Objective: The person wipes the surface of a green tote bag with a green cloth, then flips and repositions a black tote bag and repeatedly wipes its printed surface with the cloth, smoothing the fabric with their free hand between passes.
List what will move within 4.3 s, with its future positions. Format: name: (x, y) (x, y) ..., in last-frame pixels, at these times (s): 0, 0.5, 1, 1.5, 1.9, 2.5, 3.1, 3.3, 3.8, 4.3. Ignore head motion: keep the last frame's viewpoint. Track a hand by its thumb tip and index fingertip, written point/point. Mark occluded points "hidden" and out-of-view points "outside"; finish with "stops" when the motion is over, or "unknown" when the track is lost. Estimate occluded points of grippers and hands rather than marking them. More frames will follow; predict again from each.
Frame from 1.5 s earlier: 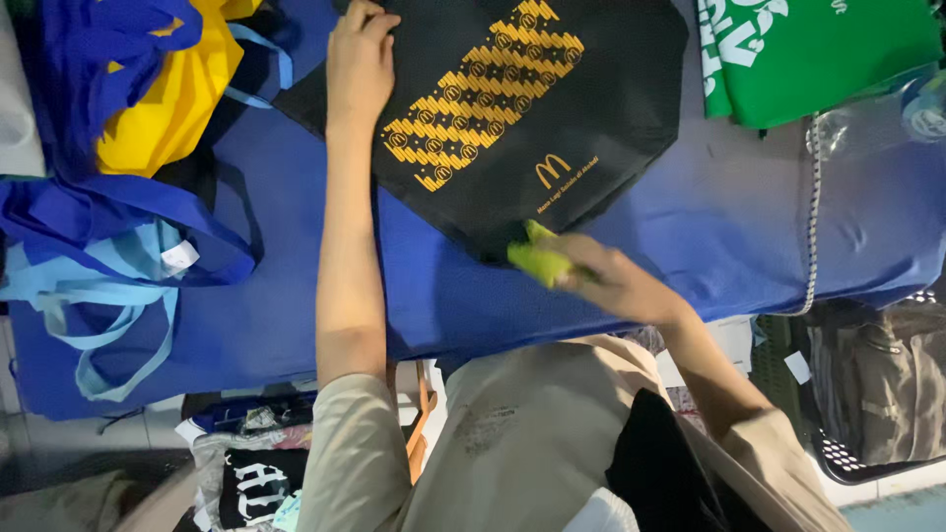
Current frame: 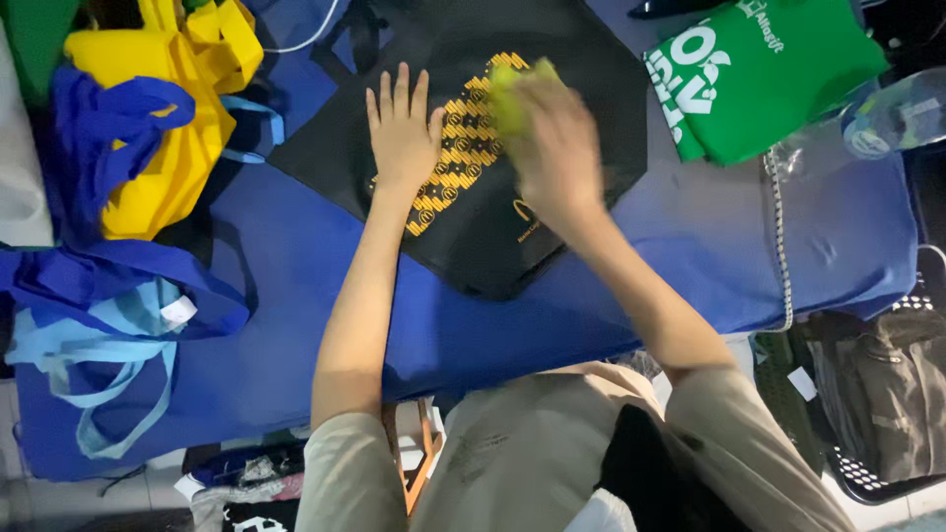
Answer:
yellow-green cloth: (519, 95) (473, 37) (488, 16) (469, 91) (558, 29) (496, 126) (438, 198) (445, 181) (533, 90) (574, 153)
left hand: (439, 111)/(421, 74) (437, 112)/(419, 72) (440, 107)/(421, 69) (429, 121)/(415, 81) (436, 114)/(419, 76) (419, 132)/(407, 94) (421, 133)/(409, 94) (421, 131)/(410, 93) (429, 130)/(416, 93) (429, 128)/(418, 92)
right hand: (517, 146)/(518, 100) (441, 61)/(435, 17) (469, 27)/outside (472, 103)/(461, 74) (549, 28)/outside (499, 137)/(480, 108) (433, 220)/(401, 191) (437, 194)/(419, 174) (542, 113)/(536, 70) (583, 160)/(553, 164)

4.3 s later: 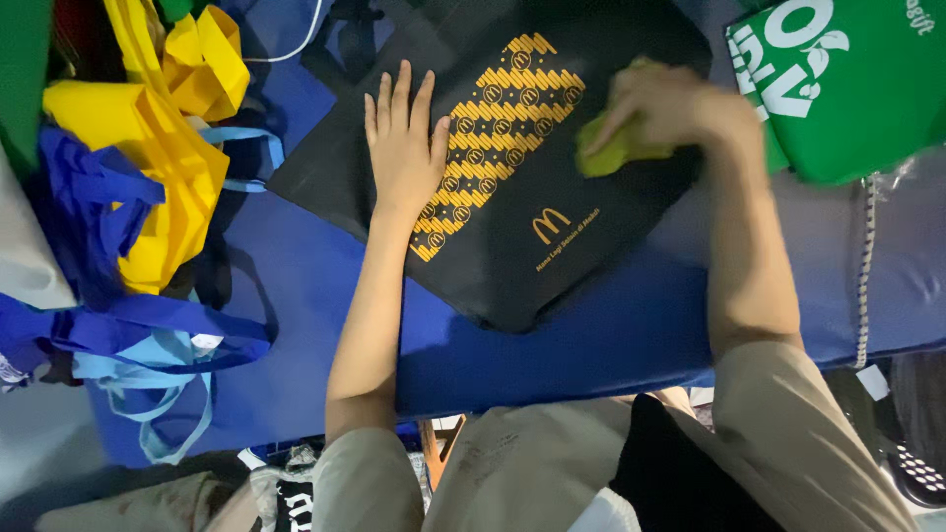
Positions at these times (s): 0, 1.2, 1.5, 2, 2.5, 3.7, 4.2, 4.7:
yellow-green cloth: (618, 136) (461, 229) (476, 288) (515, 265) (663, 164) outside outside hidden
left hand: (444, 118)/(428, 75) (445, 119)/(429, 76) (448, 114)/(429, 70) (451, 100)/(433, 57) (447, 99)/(429, 59) (457, 93)/(435, 45) stops
right hand: (629, 143)/(592, 149) (470, 264)/(438, 251) (498, 322)/(463, 326) (542, 279)/(515, 251) (652, 183)/(660, 143) (510, 22)/outside outside unknown

